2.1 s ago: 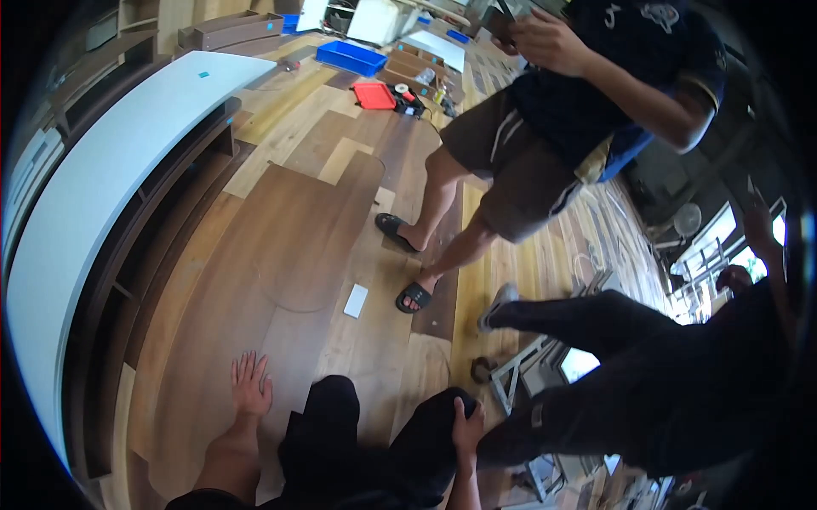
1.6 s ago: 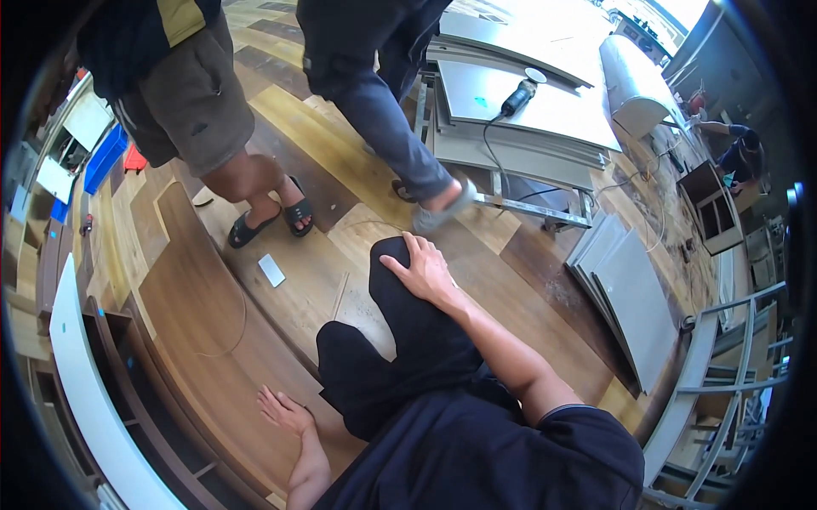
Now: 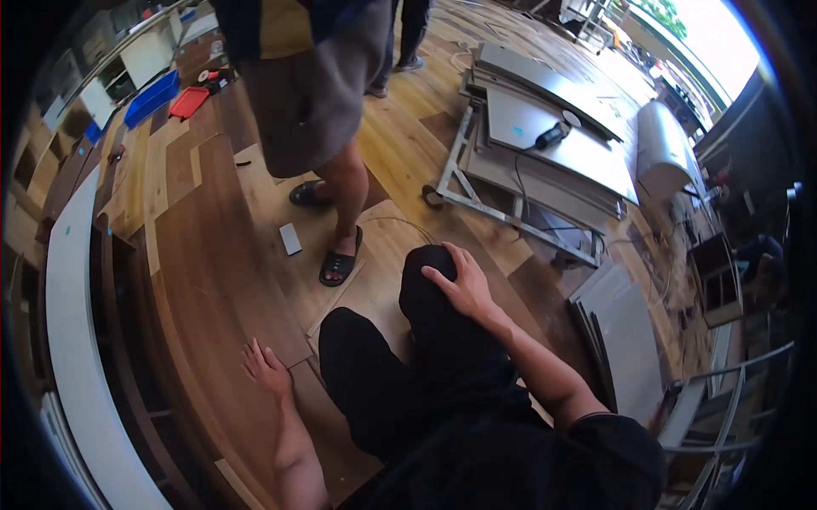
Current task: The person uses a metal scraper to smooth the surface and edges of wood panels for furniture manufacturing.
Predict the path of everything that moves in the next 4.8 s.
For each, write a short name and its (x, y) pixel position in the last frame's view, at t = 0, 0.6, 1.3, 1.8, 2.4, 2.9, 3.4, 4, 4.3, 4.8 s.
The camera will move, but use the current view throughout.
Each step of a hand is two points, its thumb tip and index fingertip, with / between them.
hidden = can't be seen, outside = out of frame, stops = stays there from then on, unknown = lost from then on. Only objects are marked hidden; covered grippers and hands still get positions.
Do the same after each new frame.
left hand: (272, 349)/(260, 336) (269, 349)/(254, 339) (275, 349)/(261, 339) (274, 347)/(259, 337) (274, 349)/(256, 344) (275, 351)/(260, 347) (275, 361)/(259, 358) (332, 446)/(312, 438) (332, 438)/(313, 431) (352, 430)/(352, 433)
right hand: (430, 270)/(449, 244) (489, 306)/(508, 282) (475, 295)/(489, 271) (466, 289)/(476, 266) (444, 292)/(457, 266) (420, 260)/(410, 272) (331, 272)/(316, 294) (249, 288)/(236, 307) (241, 296)/(241, 312) (491, 447)/(480, 395)

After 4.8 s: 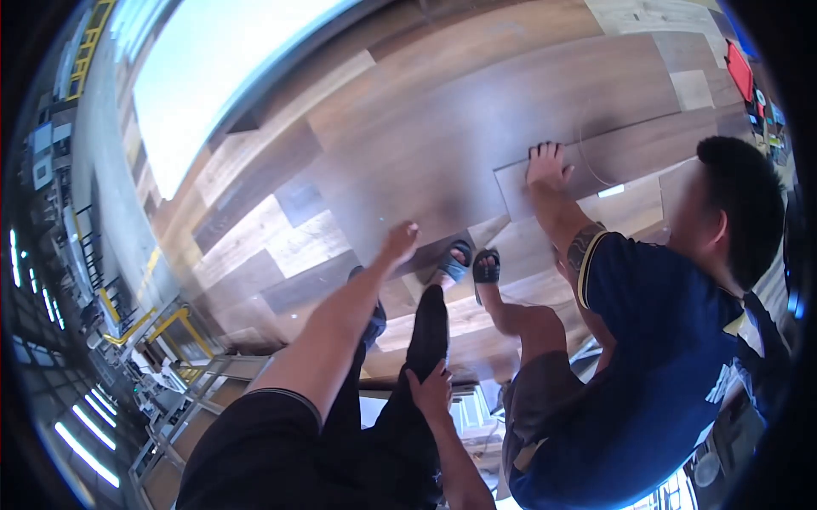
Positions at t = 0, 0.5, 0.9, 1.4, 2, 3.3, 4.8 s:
left hand: (431, 235)/(427, 228) (391, 317)/(391, 318) (185, 134)/(192, 130) (217, 124)/(229, 130) outside (241, 43)/(252, 42) outside
right hand: (415, 373)/(453, 364) (367, 328)/(409, 335) (301, 287)/(329, 294) (316, 354)/(312, 343) (228, 202)/(240, 203) (166, 219)/(169, 211) (172, 185)/(178, 175)

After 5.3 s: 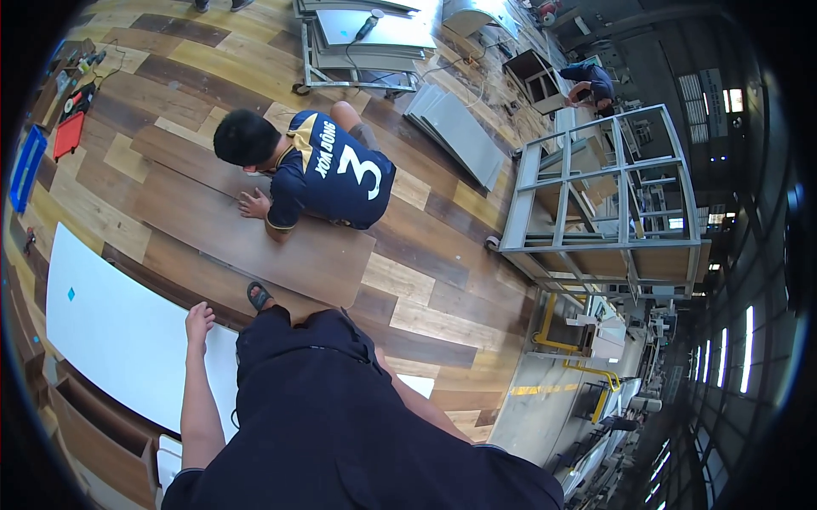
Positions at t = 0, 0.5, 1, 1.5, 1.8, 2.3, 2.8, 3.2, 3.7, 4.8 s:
left hand: (203, 304)/(208, 305) (227, 358)/(229, 359) (236, 360)/(237, 359) (273, 456)/(274, 455) (279, 446)/(278, 443) (282, 446)/(283, 443) (284, 435)/(282, 435) stops
right hand: (357, 339)/(355, 343) (350, 334)/(351, 338) (358, 342)/(360, 345) (348, 326)/(349, 330) (348, 317)/(348, 322) (361, 323)/(360, 326) (367, 325)/(366, 329) (358, 325)/(356, 329) (356, 326)/(355, 330) (362, 319)/(360, 324)

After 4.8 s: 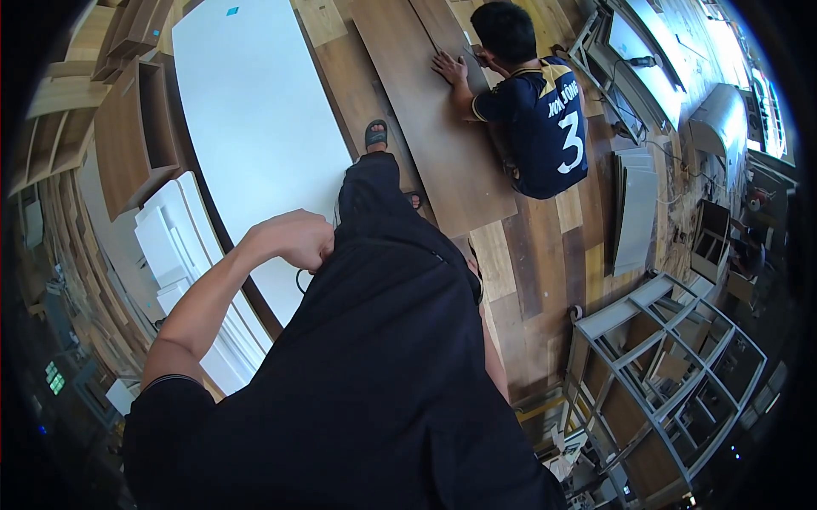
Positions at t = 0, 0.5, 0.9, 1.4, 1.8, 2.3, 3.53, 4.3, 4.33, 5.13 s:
left hand: (309, 264)/(311, 262) (309, 263)/(311, 260) (317, 259)/(321, 253) (324, 186)/(318, 181) (324, 210)/(318, 207) (307, 171)/(303, 174) (288, 54)/(286, 61) (273, 64)/(276, 70) (275, 59)/(278, 65) outside
right hand: (465, 254)/(456, 256) (465, 254)/(455, 254) (465, 252)/(457, 254) (467, 248)/(464, 252) (465, 241)/(459, 244) (450, 218)/(452, 218) (424, 178)/(416, 185) (415, 165)/(409, 171) (415, 164)/(409, 170) (402, 46)/(393, 50)

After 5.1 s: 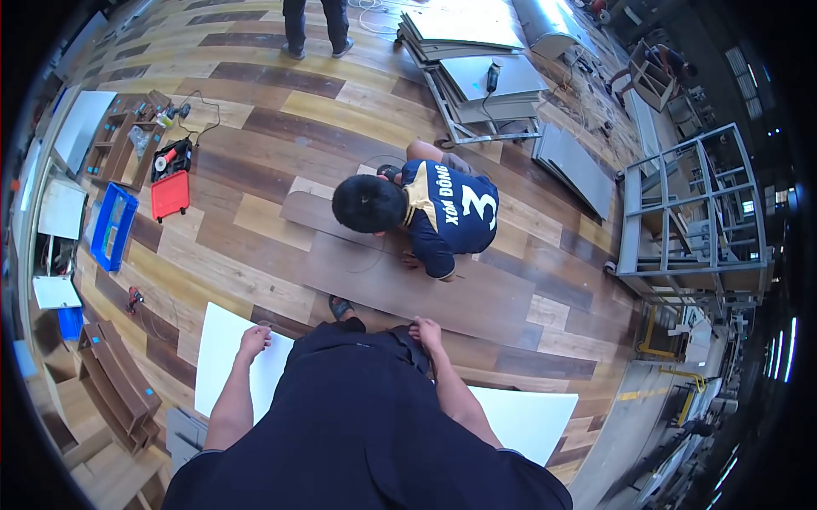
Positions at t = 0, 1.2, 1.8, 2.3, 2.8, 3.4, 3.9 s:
left hand: (269, 327)/(272, 330) (293, 342)/(297, 346) (290, 332)/(292, 335) (302, 341)/(305, 343) (315, 363)/(319, 366) (329, 346)/(331, 350) (328, 361)/(334, 365)
right hand: (418, 315)/(414, 320) (412, 308)/(412, 312) (414, 311)/(411, 315) (427, 323)/(425, 327) (435, 322)/(433, 327) (446, 339)/(447, 339) (451, 316)/(450, 319)

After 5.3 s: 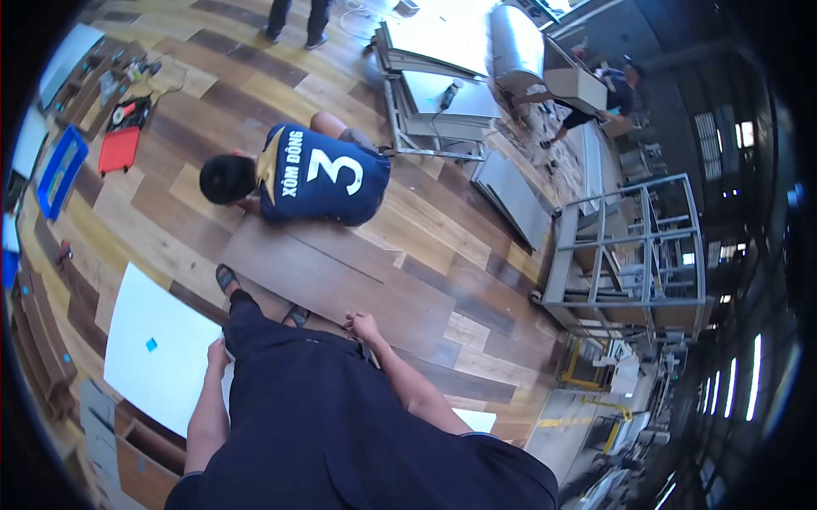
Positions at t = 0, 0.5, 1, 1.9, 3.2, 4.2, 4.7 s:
left hand: (224, 340)/(231, 342) (218, 334)/(224, 337) (218, 332)/(224, 335) (216, 326)/(220, 328) (232, 338)/(234, 340) (196, 319)/(202, 322) (195, 319)/(201, 322)
right hand: (346, 312)/(344, 317) (345, 323)/(345, 330) (354, 317)/(352, 322) (351, 317)/(348, 322) (356, 284)/(359, 289) (239, 226)/(250, 231) (248, 234)/(261, 238)

